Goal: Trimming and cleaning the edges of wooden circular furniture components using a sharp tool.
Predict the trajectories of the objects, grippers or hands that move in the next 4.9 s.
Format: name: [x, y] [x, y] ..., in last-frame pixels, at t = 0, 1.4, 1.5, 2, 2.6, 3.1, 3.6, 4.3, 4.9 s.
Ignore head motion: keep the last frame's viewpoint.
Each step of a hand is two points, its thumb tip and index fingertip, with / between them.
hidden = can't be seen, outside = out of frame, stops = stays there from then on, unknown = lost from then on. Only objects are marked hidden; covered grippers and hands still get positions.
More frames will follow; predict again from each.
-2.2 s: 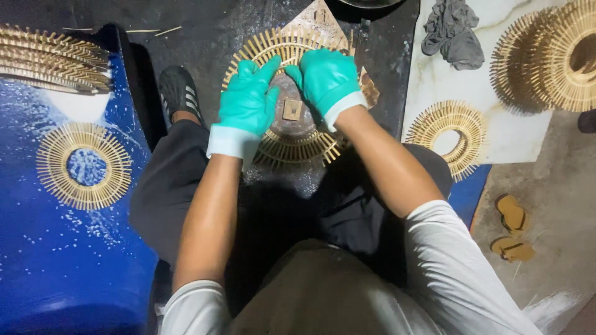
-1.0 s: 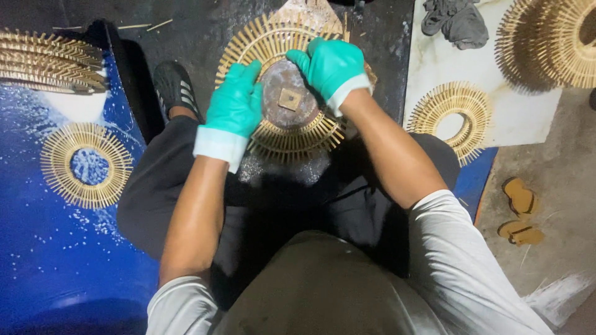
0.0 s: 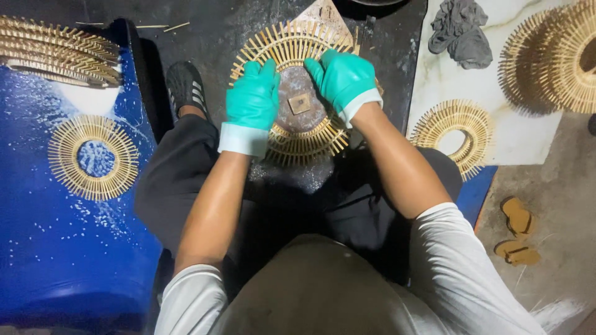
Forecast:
rattan sunburst ring frame: [296, 93] [301, 94] [301, 94] [296, 91] [287, 89] [288, 88] [286, 81] [328, 52] [288, 83]
brown wooden disc with square block: [299, 100] [301, 98] [301, 98] [295, 95] [284, 88] [286, 89] [288, 83] [288, 87] [288, 90]
left hand: [274, 82]/[272, 60] [259, 76]/[265, 63] [264, 77]/[267, 61] [277, 79]/[279, 55] [293, 107]/[273, 63] [258, 96]/[207, 58] [227, 79]/[204, 64] [229, 83]/[203, 40] [234, 94]/[221, 75]
right hand: [307, 63]/[327, 72] [383, 29]/[380, 42] [376, 30]/[373, 46] [377, 59]/[393, 60] [351, 81]/[374, 77] [339, 89]/[347, 96] [310, 137]/[325, 102] [418, 82]/[417, 65] [332, 80]/[336, 77]

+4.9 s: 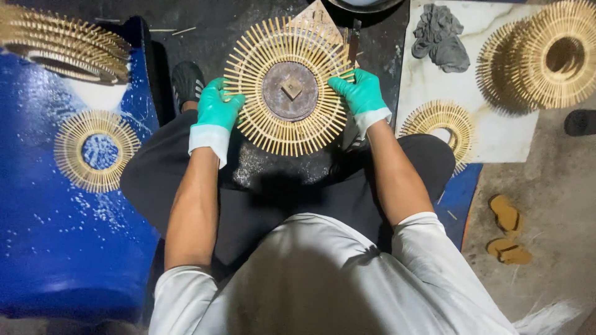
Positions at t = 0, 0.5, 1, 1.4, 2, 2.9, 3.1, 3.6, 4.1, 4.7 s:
rattan sunburst ring frame: [291, 87] [288, 89] [290, 97] [290, 92] [289, 85] [289, 101] [292, 105] [294, 108] [310, 109] [307, 113]
brown wooden disc with square block: [291, 91] [291, 91] [293, 102] [286, 93] [296, 98] [287, 104] [290, 109] [290, 114] [308, 117] [306, 119]
left hand: [242, 99]/[230, 82] [241, 97]/[225, 74] [303, 128]/[305, 69] [297, 102]/[292, 79] [208, 59]/[248, 54] [246, 100]/[230, 94] [249, 99]/[224, 79] [255, 100]/[232, 83] [309, 113]/[288, 66] [313, 111]/[293, 68]
right hand: [331, 82]/[334, 80] [329, 82]/[333, 79] [328, 86]/[335, 82] [367, 73]/[366, 77] [371, 67]/[348, 72] [388, 69]/[382, 75] [399, 67]/[393, 77] [402, 72]/[395, 86] [333, 75]/[344, 82] [325, 75]/[340, 81]

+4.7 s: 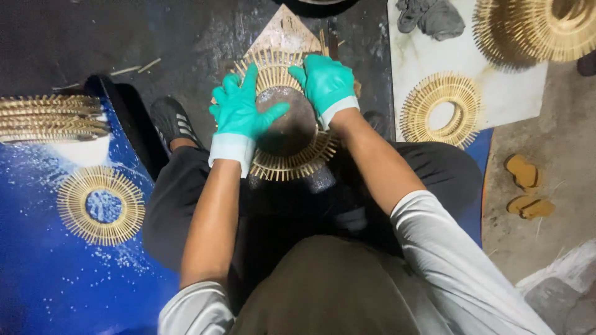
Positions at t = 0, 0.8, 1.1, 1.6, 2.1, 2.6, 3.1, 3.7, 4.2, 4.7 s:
rattan sunburst ring frame: [281, 114] [279, 119] [279, 111] [282, 111] [282, 116] [283, 127] [297, 120] [292, 118] [295, 116] [285, 105]
brown wooden disc with square block: [282, 120] [277, 121] [277, 113] [281, 115] [280, 116] [279, 130] [294, 124] [289, 120] [289, 118] [284, 105]
left hand: [287, 112]/[254, 66] [216, 105]/[209, 98] [221, 112]/[211, 113] [276, 125]/[238, 72] [257, 107]/[205, 72] [270, 130]/[223, 84] [293, 129]/[263, 71] [294, 129]/[267, 69] [291, 128]/[257, 65] [214, 91]/[208, 85]
right hand: [292, 69]/[311, 70] [331, 97]/[342, 111] [336, 73]/[340, 76] [301, 71]/[323, 76] [342, 104]/[351, 113] [316, 87]/[329, 92] [308, 71]/[325, 74] [319, 81]/[337, 87] [335, 110]/[342, 120] [352, 106]/[351, 117]

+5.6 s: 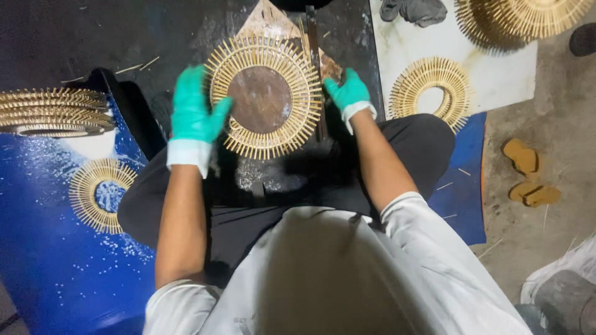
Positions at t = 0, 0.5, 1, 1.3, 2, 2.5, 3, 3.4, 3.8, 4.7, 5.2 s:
rattan sunburst ring frame: [262, 97] [262, 88] [257, 78] [256, 78] [255, 84] [255, 84] [255, 84] [250, 89] [249, 82] [245, 84] [248, 79]
brown wooden disc with square block: [259, 100] [259, 89] [257, 81] [255, 83] [263, 84] [263, 84] [263, 84] [255, 88] [249, 85] [248, 87] [253, 76]
long dark metal blade: [315, 65] [325, 63] [335, 47] [331, 50] [298, 39] [253, 108] [370, 113] [307, 45] [323, 31] [312, 54] [295, 135]
thin wooden stick: [304, 48] [304, 48] [304, 48] [304, 48] [304, 44] [284, 91] [293, 69] [301, 85] [324, 72] [316, 80] [299, 120]
left hand: [227, 103]/[199, 72] [253, 111]/[232, 70] [253, 100]/[226, 74] [250, 99]/[228, 85] [258, 68]/[238, 44] [244, 64]/[239, 51] [247, 69]/[244, 52] [274, 104]/[252, 61] [268, 111]/[242, 60] [266, 110]/[248, 58] [272, 106]/[255, 59]
right hand: [328, 82]/[343, 73] [327, 85]/[339, 70] [319, 86]/[334, 82] [320, 87]/[338, 84] [337, 83]/[352, 68] [322, 122]/[324, 110] [336, 75]/[327, 54] [311, 81]/[318, 83] [325, 69]/[342, 60] [328, 78]/[330, 81] [313, 117]/[306, 107]

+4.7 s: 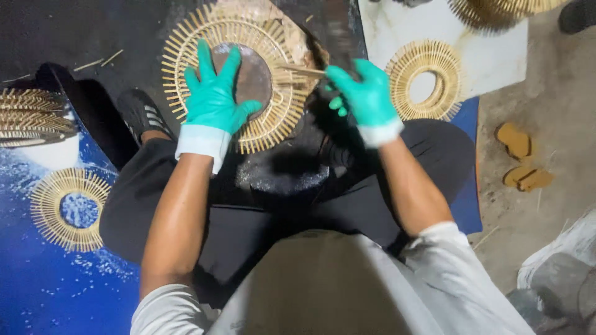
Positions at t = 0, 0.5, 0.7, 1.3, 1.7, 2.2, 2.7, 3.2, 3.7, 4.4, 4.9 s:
brown wooden disc with square block: [237, 79] [241, 66] [245, 75] [245, 71] [245, 72] [243, 76] stops
long dark metal blade: [341, 51] [389, 151] [390, 152] [378, 143] [384, 59] [384, 62] [385, 123] [405, 101] [359, 57] [355, 59] [363, 105]
thin wooden stick: [319, 73] [303, 125] [302, 134] [300, 127] [334, 85] [330, 93] [309, 115] [318, 102] [329, 83] [326, 83] [333, 141]
left hand: [260, 107]/[236, 46] [266, 103]/[245, 47] [265, 103]/[248, 46] [262, 109]/[253, 52] [267, 108]/[240, 48] [263, 112]/[246, 50] [260, 115]/[249, 57] [249, 117]/[255, 71] [262, 115]/[240, 55] [266, 112]/[239, 52] [266, 111]/[239, 52]
right hand: [333, 71]/[335, 73] [321, 120]/[312, 108] [317, 122]/[309, 111] [318, 123]/[311, 114] [340, 84]/[349, 83] [337, 88]/[342, 86] [320, 107]/[317, 98] [333, 93]/[333, 85] [330, 80]/[339, 76] [327, 78]/[336, 76] [355, 120]/[342, 112]

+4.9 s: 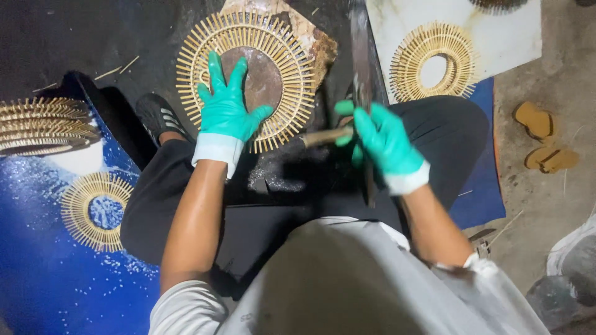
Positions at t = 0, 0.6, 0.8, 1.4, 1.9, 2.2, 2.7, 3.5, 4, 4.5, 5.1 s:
rattan sunburst ring frame: [246, 81] [253, 70] [252, 72] [250, 79] [246, 75] [249, 85] [245, 78] [242, 83] stops
brown wooden disc with square block: [247, 83] [253, 72] [253, 73] [249, 81] [245, 77] [249, 88] [245, 80] stops
long dark metal blade: [363, 98] [347, 146] [348, 146] [345, 156] [337, 150] [342, 149] [354, 53] [338, 62] [353, 60] [341, 60] [366, 57]
thin wooden stick: [333, 135] [334, 153] [333, 148] [333, 160] [327, 157] [337, 169] [332, 71] [327, 73] [337, 68] [332, 73] [334, 65]
left hand: [271, 112]/[242, 57] [272, 107]/[243, 51] [270, 108]/[245, 54] [272, 109]/[244, 54] [267, 111]/[248, 63] [267, 116]/[250, 67] [269, 113]/[238, 63] [270, 114]/[238, 61] [267, 118]/[250, 64] [268, 117]/[246, 60] [266, 117]/[246, 61]
right hand: [355, 113]/[343, 107] [342, 137]/[327, 149] [340, 133]/[324, 146] [338, 138]/[320, 151] [333, 136]/[315, 150] [334, 134]/[320, 151] [332, 70]/[347, 65] [323, 74]/[342, 63] [332, 72]/[352, 57] [326, 74]/[347, 56] [335, 74]/[350, 63]

